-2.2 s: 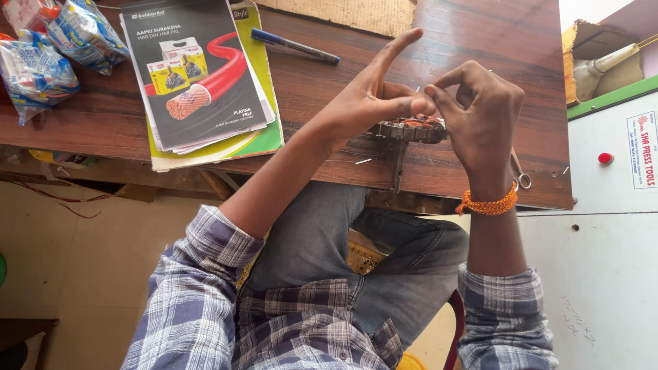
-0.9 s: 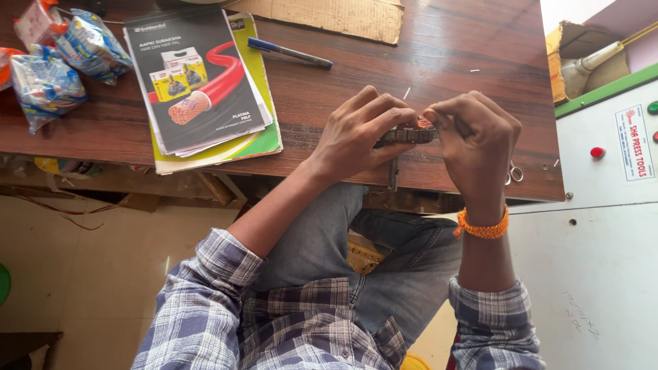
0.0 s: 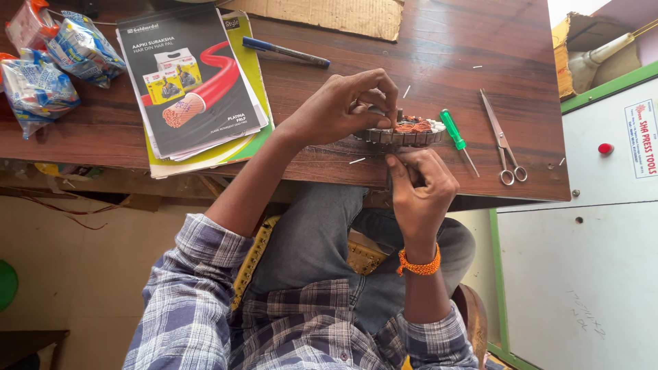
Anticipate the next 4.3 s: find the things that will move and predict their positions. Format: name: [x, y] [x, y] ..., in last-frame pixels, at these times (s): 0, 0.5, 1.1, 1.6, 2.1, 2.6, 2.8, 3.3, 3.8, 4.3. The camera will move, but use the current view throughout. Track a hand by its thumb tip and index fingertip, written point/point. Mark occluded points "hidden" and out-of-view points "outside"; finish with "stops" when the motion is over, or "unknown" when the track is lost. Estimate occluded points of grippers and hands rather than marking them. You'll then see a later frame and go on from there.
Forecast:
fan stator with copper windings and shaft: [403, 133] [409, 139] [391, 131] [386, 128] [414, 131] [443, 107] [456, 89] [448, 109] [450, 122] [446, 127]
left hand: [390, 124]/[390, 101] [401, 159]/[414, 127] [399, 130]/[381, 49] [382, 120]/[407, 61] [401, 149]/[420, 127] [426, 132]/[434, 83] [431, 114]/[442, 52] [425, 126]/[423, 70] [432, 135]/[409, 85] [420, 142]/[412, 94]
right hand: [392, 156]/[398, 161] [435, 153]/[444, 153] [406, 101]/[414, 97] [387, 141]/[392, 141] [422, 200]/[407, 215] [468, 116]/[474, 118] [465, 107]/[476, 109] [453, 130]/[473, 128] [391, 193]/[392, 185] [389, 195]/[388, 186]

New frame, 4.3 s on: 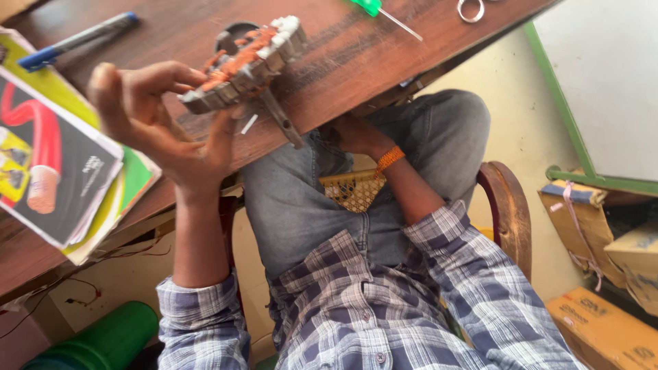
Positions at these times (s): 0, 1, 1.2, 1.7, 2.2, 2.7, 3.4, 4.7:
fan stator with copper windings and shaft: [245, 68] [227, 74] [209, 69] [196, 57] [192, 75] [178, 79] [188, 109] [170, 93]
left hand: [239, 106]/[110, 85] [235, 100]/[156, 48] [220, 102]/[172, 44] [220, 90]/[166, 32] [214, 100]/[172, 56] [196, 103]/[146, 62] [206, 129]/[157, 96] [199, 173]/[178, 31]
right hand: [319, 141]/[314, 129] [312, 119]/[307, 111] [250, 116]/[244, 87] [233, 122]/[229, 102] [269, 88]/[276, 99] [273, 116]/[297, 73] [254, 125]/[265, 94] [421, 105]/[418, 104]

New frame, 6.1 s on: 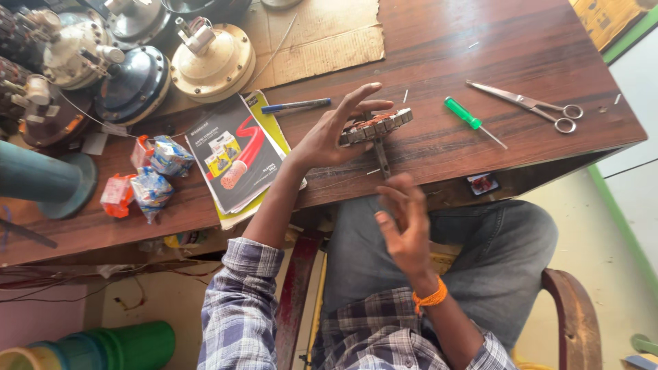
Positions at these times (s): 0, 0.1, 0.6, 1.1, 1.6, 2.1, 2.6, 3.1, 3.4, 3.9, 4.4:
fan stator with copper windings and shaft: [375, 126] [375, 128] [375, 124] [350, 104] [362, 148] [400, 168] [415, 176] [382, 172] [403, 192] [404, 186] [363, 192]
left hand: [369, 147]/[376, 82] [372, 148]/[376, 84] [373, 139]/[357, 79] [359, 112]/[328, 101] [378, 157]/[344, 138] [413, 180]/[383, 159] [448, 198]/[393, 163] [393, 224]/[358, 162] [433, 245]/[389, 183] [426, 234]/[393, 177] [394, 230]/[355, 179]
right hand: [383, 214]/[397, 181] [395, 209]/[399, 185] [376, 191]/[384, 159] [406, 177]/[448, 144] [409, 161]/[399, 151] [449, 148]/[460, 111] [467, 167]/[464, 153] [456, 194]/[443, 189] [467, 177]/[470, 177] [476, 172]/[470, 172] [427, 218]/[421, 210]

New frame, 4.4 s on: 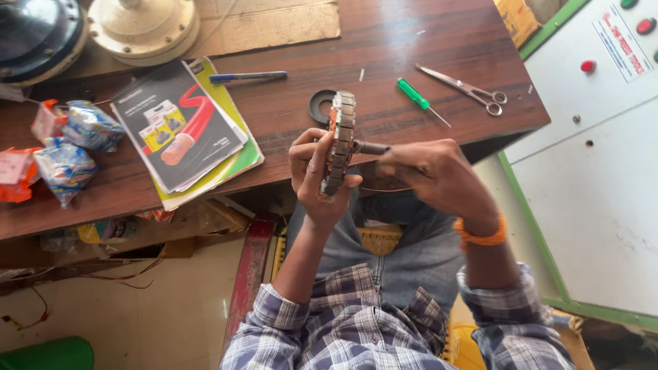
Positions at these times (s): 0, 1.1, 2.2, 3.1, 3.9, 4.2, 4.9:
fan stator with copper windings and shaft: [338, 143] [356, 145] [348, 67] [344, 76] [348, 78] [346, 76] [336, 75]
left hand: [367, 177]/[330, 132] [372, 160]/[347, 128] [353, 92]/[364, 48] [335, 94]/[341, 33] [345, 94]/[343, 62] [345, 90]/[343, 59] [341, 66]/[346, 15]
right hand: [393, 169]/[388, 162] [385, 142]/[385, 147] [357, 237]/[358, 241] [343, 110]/[341, 100] [377, 73]/[384, 73] [363, 47]/[367, 46] [349, 63]/[356, 63]

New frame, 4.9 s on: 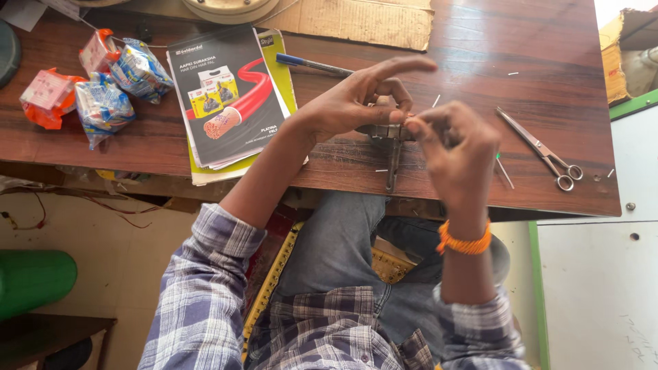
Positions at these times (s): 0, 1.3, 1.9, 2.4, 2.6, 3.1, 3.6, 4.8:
fan stator with copper windings and shaft: [391, 127] [415, 136] [415, 133] [398, 133] [409, 133] [420, 139] stops
left hand: [401, 124]/[427, 61] [421, 150]/[426, 119] [419, 129]/[409, 70] [412, 130]/[428, 50] [407, 125]/[431, 75] [419, 155]/[431, 126] stops
right hand: [411, 120]/[420, 123] [453, 146]/[460, 143] [427, 98]/[434, 98] [416, 133]/[427, 134] [407, 157]/[416, 162] [473, 143]/[482, 146] [448, 104]/[452, 109] [442, 162]/[445, 165]

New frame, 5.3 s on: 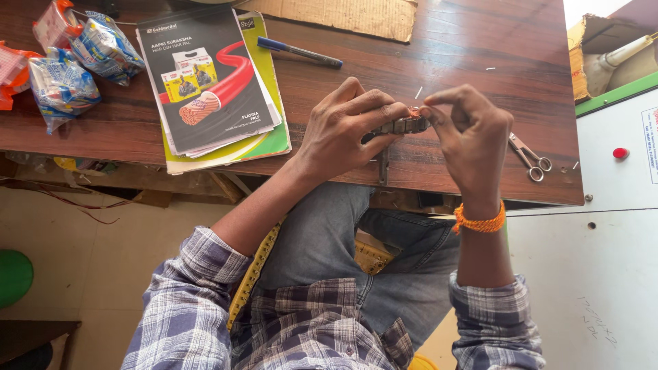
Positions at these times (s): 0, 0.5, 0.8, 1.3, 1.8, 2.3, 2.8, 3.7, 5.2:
fan stator with copper windings and shaft: [399, 125] [397, 121] [383, 121] [399, 118] [398, 128] [392, 123] [391, 118] [383, 126] [384, 125]
left hand: [397, 140]/[409, 109] [413, 108]/[410, 31] [401, 111]/[413, 23] [398, 144]/[414, 86] [402, 141]/[407, 111] [405, 103]/[396, 25] [380, 106]/[394, 88] [379, 141]/[390, 114] [377, 141]/[385, 113]
right hand: [425, 105]/[431, 101] [414, 87]/[422, 82] [406, 115]/[414, 113] [401, 156]/[404, 158] [425, 114]/[435, 119] [406, 75]/[417, 73] [381, 149]/[386, 160] [413, 102]/[419, 102] [387, 82]/[394, 76]

